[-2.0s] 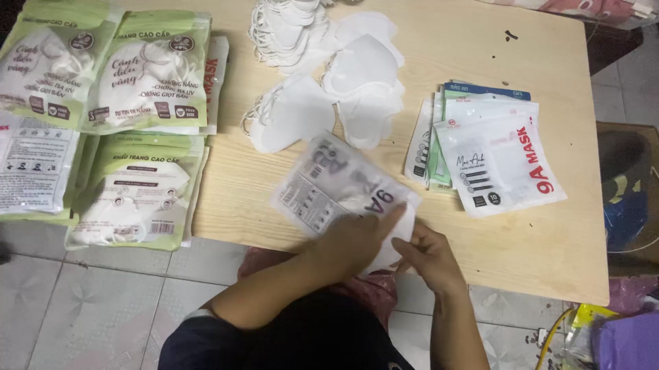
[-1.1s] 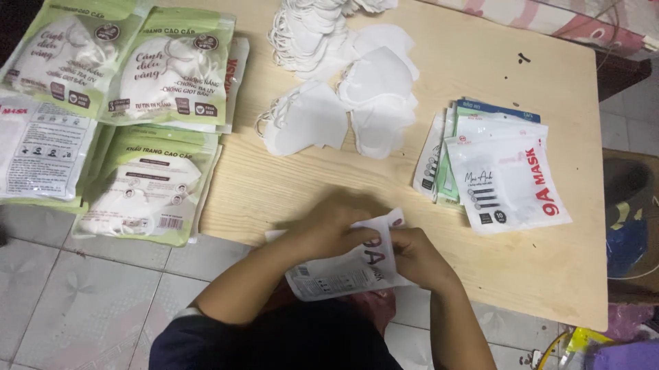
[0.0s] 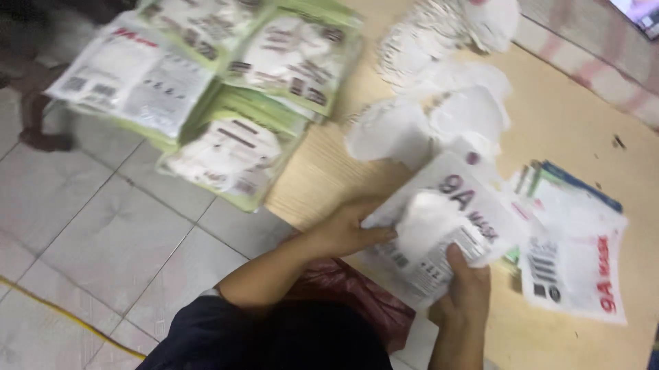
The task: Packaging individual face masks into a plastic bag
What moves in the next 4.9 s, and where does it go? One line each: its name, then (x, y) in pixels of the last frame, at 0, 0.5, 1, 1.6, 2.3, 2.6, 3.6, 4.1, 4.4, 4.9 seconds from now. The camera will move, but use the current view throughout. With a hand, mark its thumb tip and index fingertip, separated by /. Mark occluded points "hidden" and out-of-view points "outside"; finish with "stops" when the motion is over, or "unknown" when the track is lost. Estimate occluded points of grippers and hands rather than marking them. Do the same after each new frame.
purple-lettered 9A mask bag: (443, 226) (329, 192) (306, 153) (308, 155) (191, 186) stops
stack of white masks: (465, 118) (465, 118) (465, 118) (465, 118) (465, 118) (465, 118) (435, 95) (480, 80) (436, 131) (440, 138)
stack of white masks: (474, 152) (474, 152) (474, 152) (474, 152) (474, 152) (474, 152) (474, 152) (474, 152) (474, 152) (438, 150)
left hand: (394, 233)/(403, 210) (254, 169)/(261, 156) (301, 196)/(302, 172) (294, 188)/(295, 163) (370, 202)/(378, 194) (364, 195)/(373, 190) (355, 210)/(361, 212) (359, 209)/(366, 210) (357, 207)/(365, 209) (356, 204)/(364, 205)
right hand: (451, 248)/(460, 232) (357, 187)/(356, 188) (328, 146)/(325, 145) (337, 178)/(346, 167) (444, 164)/(443, 158) (452, 188)/(452, 180) (437, 113)/(474, 99) (494, 87)/(499, 82) (429, 138)/(454, 127) (430, 143)/(453, 132)

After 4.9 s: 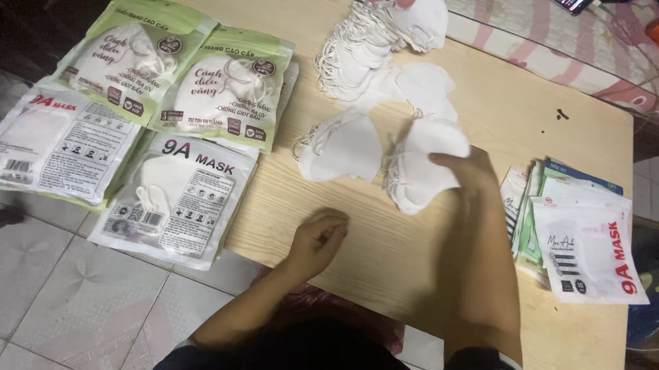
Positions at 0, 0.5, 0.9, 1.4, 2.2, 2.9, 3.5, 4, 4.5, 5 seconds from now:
stack of white masks: (427, 159) (356, 152) (355, 154) (415, 171) (417, 174) (412, 159) stops
white folded face mask: hidden hidden hidden hidden hidden (388, 221) (375, 213) (377, 214) (368, 223) (384, 227)
white folded face mask: hidden hidden hidden hidden hidden hidden (423, 174) (421, 180) (422, 237) (390, 226)
left hand: (344, 221)/(352, 222) (310, 198)/(283, 174) (352, 158)/(310, 129) (410, 176)/(399, 129) (383, 172)/(387, 165) (388, 193)/(398, 180) (373, 177)/(381, 176) (375, 177)/(385, 180) (379, 184)/(390, 191) (388, 186)/(400, 192)
right hand: (421, 158)/(444, 146) (367, 152)/(393, 152) (361, 142)/(395, 116) (435, 191)/(470, 171) (428, 192)/(466, 170) (408, 202)/(413, 195) (416, 195)/(460, 171) (440, 186)/(447, 188) (441, 213)/(452, 207) (408, 203)/(411, 200)

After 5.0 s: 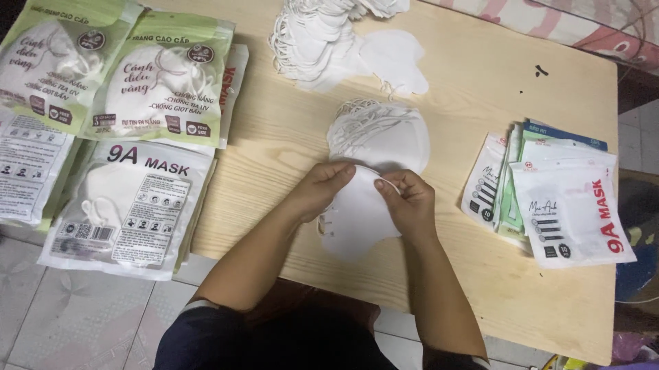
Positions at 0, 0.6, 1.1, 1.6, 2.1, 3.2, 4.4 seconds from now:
white folded face mask: hidden (390, 150) (397, 155) (377, 214) (364, 208) hidden hidden
white folded face mask: hidden hidden hidden hidden hidden (402, 157) (365, 207)
right hand: (378, 183)/(382, 179) (395, 168)/(423, 148) (426, 161)/(433, 161) (391, 182)/(393, 179) (380, 182)/(383, 182) (431, 164)/(441, 164) (403, 168)/(408, 164)

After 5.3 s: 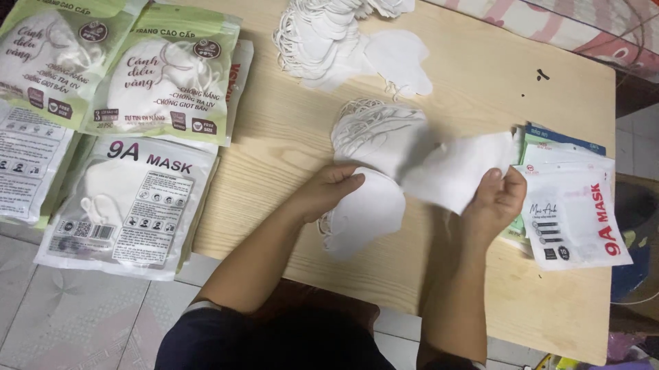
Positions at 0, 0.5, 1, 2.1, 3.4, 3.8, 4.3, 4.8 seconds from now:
white folded face mask: (459, 171) (374, 210) hidden hidden hidden hidden hidden hidden
white folded face mask: hidden hidden (397, 150) (415, 212) hidden hidden hidden hidden
white folded face mask: hidden hidden hidden hidden (396, 152) (453, 182) (373, 213) hidden
right hand: (497, 173)/(502, 172) (395, 184)/(397, 180) (408, 165)/(424, 158) (440, 177)/(446, 176) (407, 170)/(432, 150) (477, 177)/(479, 179) (393, 190)/(396, 189) (398, 169)/(423, 152)

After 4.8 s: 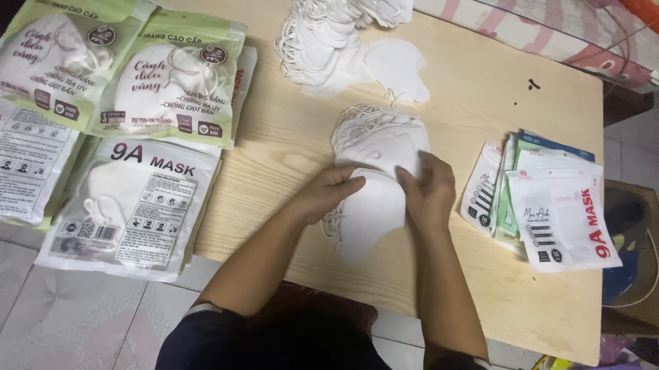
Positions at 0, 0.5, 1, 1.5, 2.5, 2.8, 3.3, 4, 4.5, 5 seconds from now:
white folded face mask: (366, 213) (363, 214) (363, 218) (365, 221) (366, 215) (362, 215) (370, 225) (367, 220) (365, 216) (365, 225)
white folded face mask: (395, 152) (426, 162) (380, 218) (370, 221) hidden hidden hidden hidden hidden hidden
white folded face mask: hidden hidden hidden hidden (449, 155) (422, 229) (376, 228) hidden hidden hidden
white folded face mask: hidden hidden hidden hidden hidden hidden hidden (392, 151) (445, 155) (373, 227)
right hand: (399, 171)/(423, 155) (464, 166)/(468, 167) (397, 195)/(400, 192) (385, 194)/(389, 193) (488, 162)/(492, 162) (449, 190)/(455, 188) (395, 197)/(397, 195) (400, 165)/(429, 148) (488, 169)/(495, 169) (390, 203)/(392, 198)

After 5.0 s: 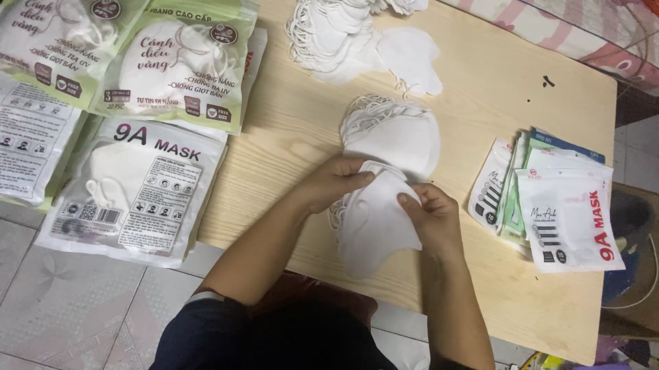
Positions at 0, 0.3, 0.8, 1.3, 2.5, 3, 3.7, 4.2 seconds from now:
stack of white masks: (391, 132) (391, 132) (391, 130) (404, 125) stops
white folded face mask: (373, 218) (373, 219) (372, 219) (367, 205) (357, 204) (358, 204) (361, 206) (360, 199)
white folded face mask: hidden hidden hidden hidden (416, 141) (413, 140) (372, 201) hidden
left hand: (378, 175)/(387, 172) (378, 180)/(389, 174) (370, 182)/(382, 174) (364, 168)/(373, 144) (355, 179)/(372, 174) (355, 180)/(371, 174) (370, 162)/(372, 171) (355, 166)/(360, 166)
right hand: (399, 197)/(402, 191) (396, 196)/(398, 191) (402, 147)/(415, 130) (390, 154)/(402, 131) (431, 152)/(462, 136) (445, 144)/(450, 148) (390, 170)/(392, 164) (425, 161)/(460, 144)

